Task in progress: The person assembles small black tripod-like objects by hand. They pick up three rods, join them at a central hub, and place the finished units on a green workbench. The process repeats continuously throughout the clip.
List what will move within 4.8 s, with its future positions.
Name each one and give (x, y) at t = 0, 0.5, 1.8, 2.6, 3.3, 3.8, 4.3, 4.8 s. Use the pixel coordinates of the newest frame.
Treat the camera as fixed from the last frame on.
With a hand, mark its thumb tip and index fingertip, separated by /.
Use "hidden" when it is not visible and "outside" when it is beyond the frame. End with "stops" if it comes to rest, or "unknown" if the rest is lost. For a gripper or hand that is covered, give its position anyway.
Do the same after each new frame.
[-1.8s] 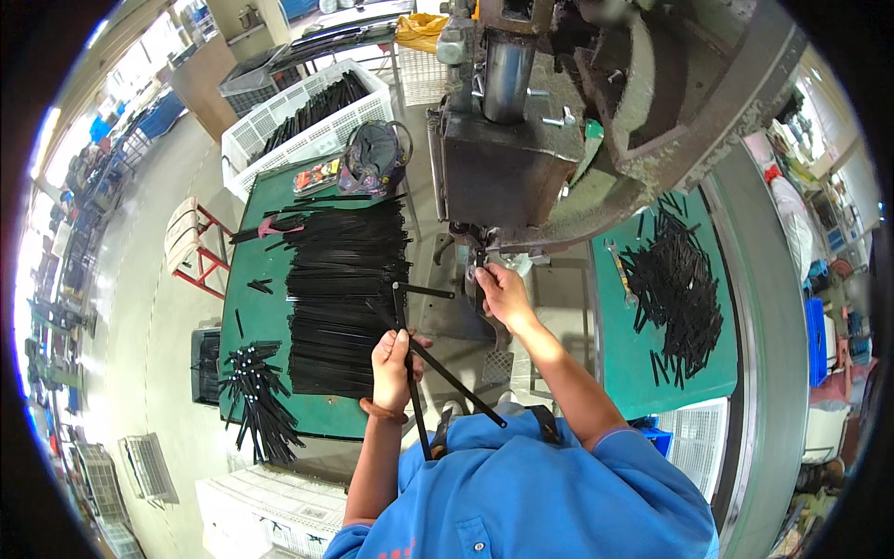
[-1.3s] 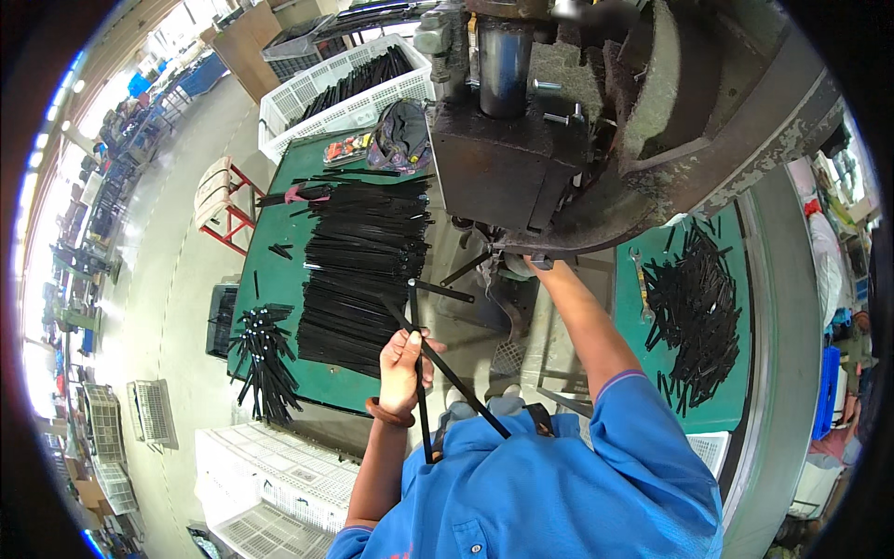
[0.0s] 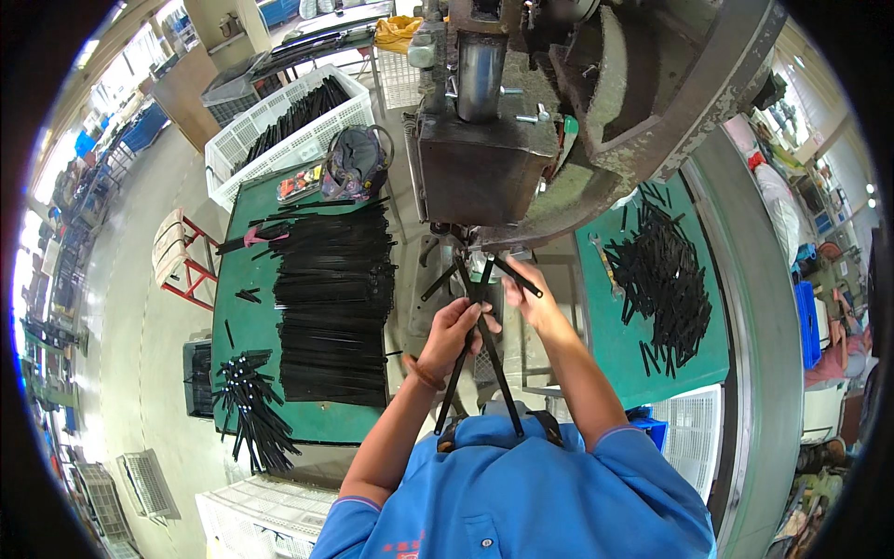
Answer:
crossed black strip assembly: (475, 316) (474, 319) (308, 409) (248, 412) hidden hidden hidden hidden
long black metal strip: hidden hidden hidden hidden (410, 335) (458, 319) stops
long black metal strip: hidden hidden hidden hidden (408, 344) (447, 317) stops
left hand: (476, 306)/(487, 310) (479, 303)/(489, 308) (306, 387)/(308, 397) (259, 406)/(244, 398) (403, 333)/(417, 326) (455, 300)/(455, 293) (453, 287)/(453, 283) (455, 287)/(459, 283)
right hand: (508, 264)/(506, 278) (491, 350)/(486, 360) (412, 370)/(414, 362) (394, 361)/(396, 353) (469, 334)/(468, 332) (482, 238)/(487, 221) (478, 251)/(478, 241) (460, 257)/(464, 259)

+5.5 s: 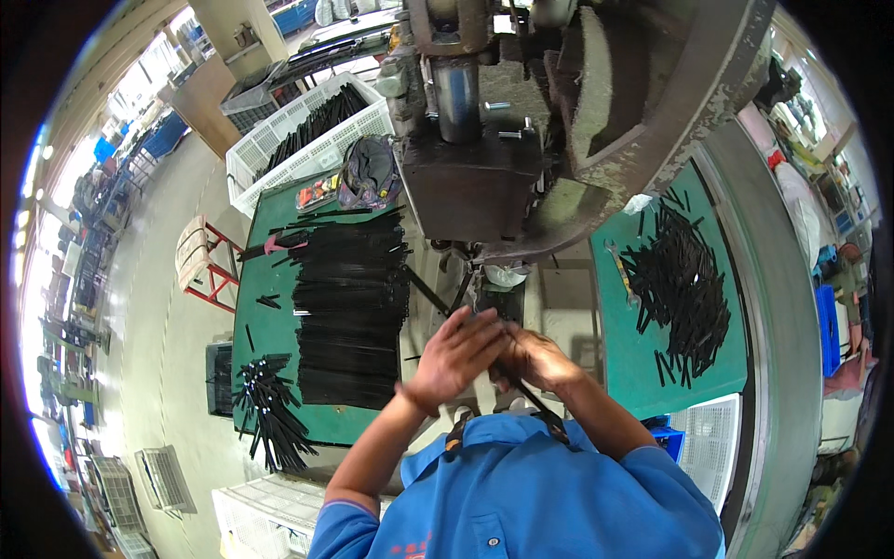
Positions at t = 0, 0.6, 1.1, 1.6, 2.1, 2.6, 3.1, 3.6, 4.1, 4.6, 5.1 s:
long black metal strip: (460, 307) (450, 322) (443, 332) (444, 334) (446, 319) (449, 328) (457, 339) (458, 349) (470, 351) (459, 356) (451, 356)
long black metal strip: (478, 342) (500, 332) (492, 329) (490, 328) (487, 320) (493, 325) (480, 322) (485, 352) (494, 344) (483, 349) (478, 352)
left hand: (486, 362)/(508, 338) (496, 308)/(514, 291) (488, 306)/(507, 288) (493, 307)/(508, 293) (455, 327)/(457, 317) (454, 337)/(464, 343) (463, 299)/(474, 301) (465, 305)/(472, 312) (470, 311)/(480, 318) (459, 313)/(468, 321) (453, 312)/(462, 322)
right hand: (513, 326)/(498, 353) (500, 309)/(495, 314) (489, 318)/(491, 318) (492, 317)/(492, 321) (489, 326)/(490, 302) (490, 320)/(490, 298) (492, 354)/(490, 328) (517, 313)/(509, 299) (500, 245)/(501, 236) (459, 266)/(464, 258) (628, 337)/(639, 329)

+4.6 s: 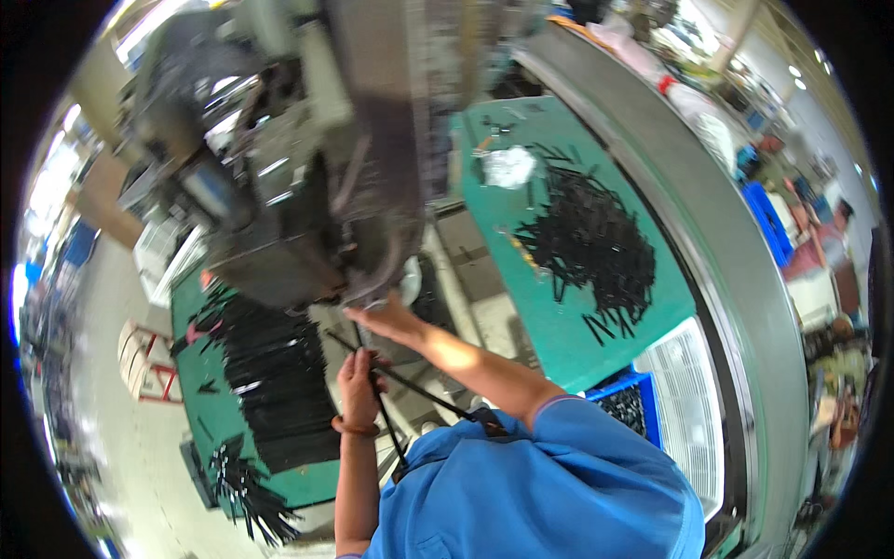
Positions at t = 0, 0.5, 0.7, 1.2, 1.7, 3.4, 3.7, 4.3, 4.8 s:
long black metal strip: (376, 391) (369, 394) (369, 396) (377, 397) (375, 385) (352, 411) (339, 432) (359, 436) (375, 422)
long black metal strip: (397, 377) (392, 382) (390, 385) (399, 383) (396, 376) (373, 396) (360, 418) (380, 425) (393, 411)
short black link: hidden hidden (593, 324) (586, 320) (375, 314) (359, 324) (325, 353) (349, 356) (369, 343)
short black link: hidden hidden (598, 324) (589, 322) (390, 337) (409, 336) (368, 331) (339, 332) (339, 332)
left hand: (361, 351)/(374, 355) (355, 352)/(368, 358) (353, 353)/(365, 357) (361, 352)/(374, 355) (365, 347)/(379, 350) (340, 364)/(355, 369) (316, 396)/(331, 397) (341, 402)/(358, 403) (360, 388)/(377, 390)
right hand: (343, 307)/(346, 297) (548, 312)/(558, 300) (592, 336)/(601, 327) (583, 330)/(585, 321) (382, 324)/(380, 323) (416, 333)/(420, 333) (364, 320)/(370, 323) (382, 265)/(382, 247) (395, 250)/(394, 231)

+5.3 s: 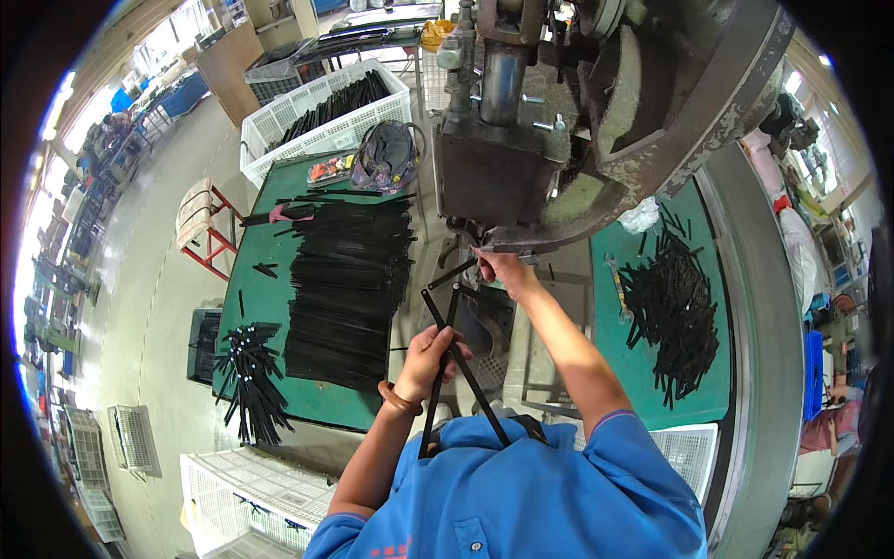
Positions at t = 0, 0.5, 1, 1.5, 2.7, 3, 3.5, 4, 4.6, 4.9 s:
long black metal strip: (441, 368) (468, 340) (462, 343) (464, 346) (253, 388) (251, 381) hidden hidden hidden hidden
long black metal strip: (464, 366) (495, 340) (492, 345) (494, 350) (260, 388) (257, 382) hidden hidden hidden hidden
short black link: (478, 299) (533, 280) (528, 284) (526, 283) hidden hidden hidden hidden hidden hidden
long black metal strip: hidden hidden hidden hidden hidden hidden (398, 350) (461, 313) (473, 314) (478, 315)
long black metal strip: hidden hidden hidden hidden hidden hidden (404, 351) (459, 316) (469, 318) (472, 326)
left hand: (449, 329)/(460, 339) (491, 296)/(497, 309) (489, 305)/(498, 315) (492, 304)/(501, 313) (257, 395)/(245, 382) (259, 397)/(249, 384) (365, 355)/(371, 351) (457, 295)/(471, 295) (474, 286)/(485, 289) (477, 294)/(486, 298)
right hand: (476, 246)/(482, 263) (528, 299)/(514, 308) (495, 355)/(480, 360) (497, 353)/(481, 357) (381, 347)/(380, 334) (400, 353)/(400, 347) (425, 357)/(423, 354) (506, 249)/(510, 242) (519, 247)/(519, 237) (483, 257)/(482, 259)

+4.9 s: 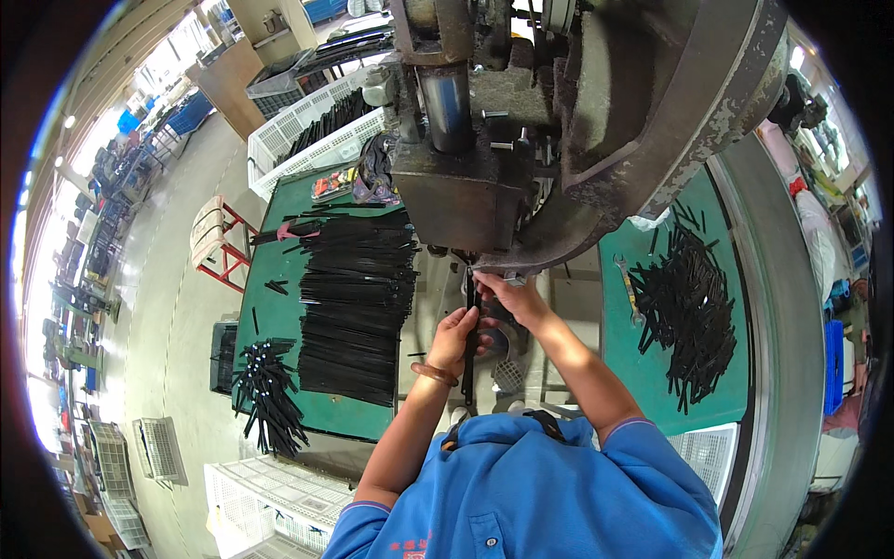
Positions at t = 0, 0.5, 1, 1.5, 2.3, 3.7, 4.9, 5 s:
long black metal strip: (471, 335) (455, 334) (452, 332) (452, 332) (452, 332) (454, 347) (457, 356) (457, 357)
long black metal strip: (471, 342) (431, 432) (402, 393) (466, 349) (493, 328) (471, 340) (473, 358) (474, 357)
left hand: (474, 310)/(484, 313) (429, 439)/(433, 441) (389, 419)/(397, 417) (439, 349)/(452, 337) (455, 320)/(445, 298) (460, 310)/(476, 313) (455, 313)/(468, 317) (454, 313)/(467, 317)
right hand: (478, 272)/(478, 273) (478, 269)/(478, 279) (489, 264)/(489, 269) (482, 367)/(481, 365) (484, 342)/(487, 344) (477, 388)/(480, 389) (468, 266)/(472, 265) (492, 263)/(496, 263)

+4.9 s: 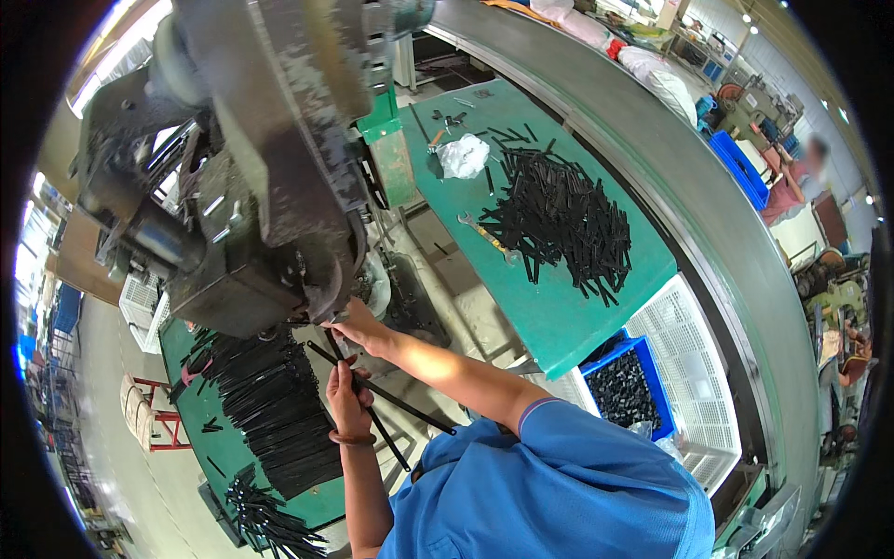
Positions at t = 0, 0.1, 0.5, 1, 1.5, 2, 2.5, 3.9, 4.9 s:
long black metal strip: (365, 400) (365, 400) (364, 412) (367, 407) (362, 405) (358, 404) (360, 408) (339, 464) (355, 434)
long black metal strip: (380, 391) (380, 391) (375, 397) (381, 395) (379, 390) (378, 392) (381, 393) (357, 452) (371, 421)
short black link: hidden hidden hidden (549, 225) (355, 323) (352, 336) (353, 343) (305, 395) (332, 355)
short black link: hidden hidden hidden (550, 226) (349, 349) (332, 346) (419, 370) (305, 366) (305, 366)
left hand: (339, 364)/(353, 360) (338, 366)/(351, 361) (337, 371)/(349, 368) (342, 367)/(355, 362) (346, 367)/(361, 363) (350, 365)/(363, 365) (348, 363)/(363, 366) (315, 439)/(328, 435) (338, 402)/(353, 400)
right hand: (323, 318)/(328, 314) (343, 300)/(348, 298) (508, 235)/(523, 238) (548, 228)/(554, 227) (349, 326)/(361, 326) (342, 323)/(353, 332) (426, 349)/(432, 367) (348, 333)/(363, 333) (325, 316)/(339, 322)

